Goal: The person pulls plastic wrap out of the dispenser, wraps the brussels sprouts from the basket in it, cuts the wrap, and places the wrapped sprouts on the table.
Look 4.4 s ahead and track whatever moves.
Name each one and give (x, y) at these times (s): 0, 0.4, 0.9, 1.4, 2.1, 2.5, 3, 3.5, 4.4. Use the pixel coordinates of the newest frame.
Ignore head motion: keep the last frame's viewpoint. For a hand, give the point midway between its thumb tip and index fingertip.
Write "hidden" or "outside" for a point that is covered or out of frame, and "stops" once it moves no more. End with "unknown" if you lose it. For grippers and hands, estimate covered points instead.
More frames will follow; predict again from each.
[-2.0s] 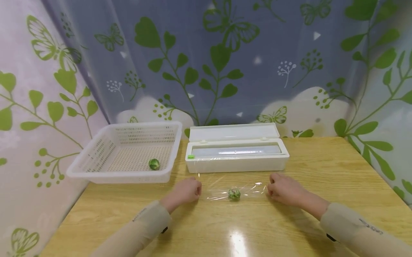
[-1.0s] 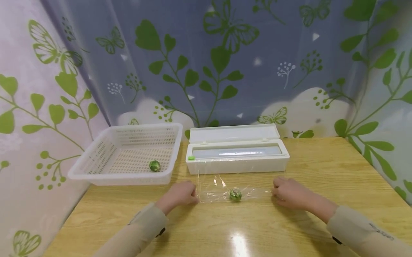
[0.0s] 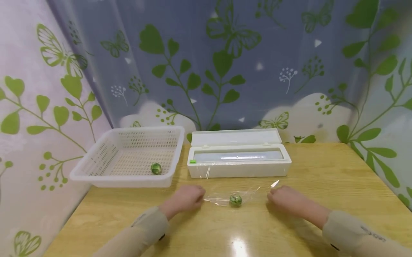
green brussels sprout: (236, 201) (236, 193) (235, 187) stops
clear plastic wrap sheet: (236, 195) (236, 190) (235, 183) (233, 181) (234, 183) (234, 183) (234, 185) (226, 185) (226, 185)
left hand: (200, 196) (201, 188) (199, 180) (198, 184) (198, 187) (196, 186) (197, 170) (199, 158) (196, 158)
right hand: (270, 197) (272, 190) (270, 180) (269, 180) (270, 185) (272, 185) (267, 184) (258, 178) (224, 163)

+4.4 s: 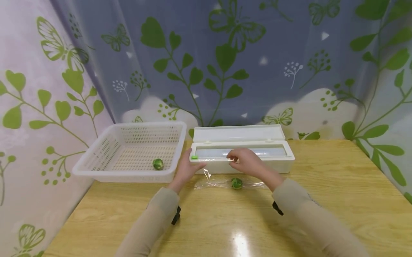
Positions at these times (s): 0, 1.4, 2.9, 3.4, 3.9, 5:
right hand: (227, 159) (194, 156) (197, 156) stops

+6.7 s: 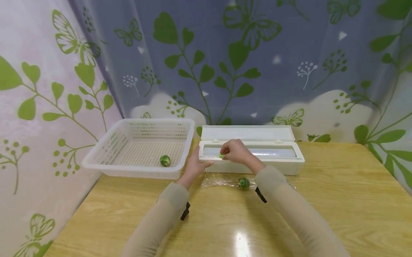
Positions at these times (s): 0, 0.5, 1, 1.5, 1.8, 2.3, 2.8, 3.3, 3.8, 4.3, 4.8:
green slide cutter of the wrap dispenser: (221, 156) (235, 157) (243, 157) (247, 157) (251, 157) (266, 157) (274, 157) (275, 157) (291, 157) (293, 156) (298, 157)
right hand: (221, 155) (234, 156) (241, 156) (246, 156) (250, 156) (264, 156) (272, 156) (273, 157) (288, 156) (289, 156) (295, 156)

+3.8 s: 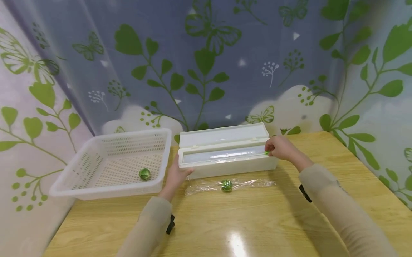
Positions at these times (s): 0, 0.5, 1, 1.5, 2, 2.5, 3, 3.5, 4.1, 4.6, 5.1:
left hand: (186, 160) (186, 159) (186, 160) (191, 160) (203, 180) (200, 186) (197, 184) (195, 192) (192, 191) (194, 187) (211, 181)
right hand: (264, 153) (265, 153) (271, 152) (271, 151) (267, 152) (259, 163) (261, 171) (259, 179) (261, 179) (258, 175) (236, 175)

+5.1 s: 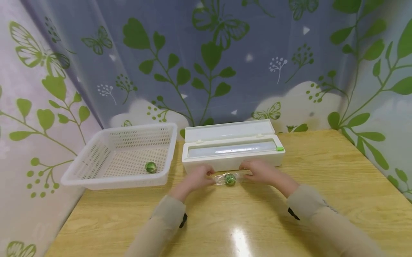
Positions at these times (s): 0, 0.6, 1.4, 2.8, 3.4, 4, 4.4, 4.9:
green brussels sprout: (230, 179) (229, 180) (230, 177) (230, 184) (230, 196) (229, 191) stops
clear plastic wrap sheet: (230, 178) (229, 179) (227, 176) (231, 191) (231, 198) (228, 189) (229, 184) (229, 180)
left hand: (215, 176) (224, 181) (225, 172) (225, 183) (222, 193) (222, 187) (225, 188) (226, 184)
right hand: (240, 171) (225, 177) (228, 178) (234, 179) (234, 189) (231, 192) (230, 187) (230, 183)

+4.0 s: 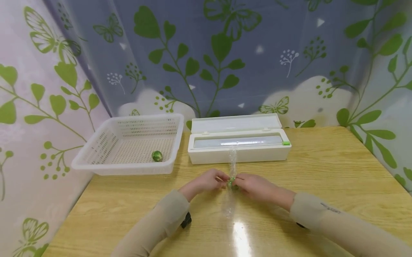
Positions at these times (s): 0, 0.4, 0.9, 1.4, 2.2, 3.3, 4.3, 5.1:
clear plastic wrap sheet: (232, 182) (233, 177) (234, 173) (234, 179) (240, 178) (241, 180) (240, 176) (240, 176)
left hand: (226, 180) (229, 180) (231, 176) stops
right hand: (235, 185) (235, 179) (234, 175) (236, 179) (236, 180) (236, 180) (234, 175) (237, 175)

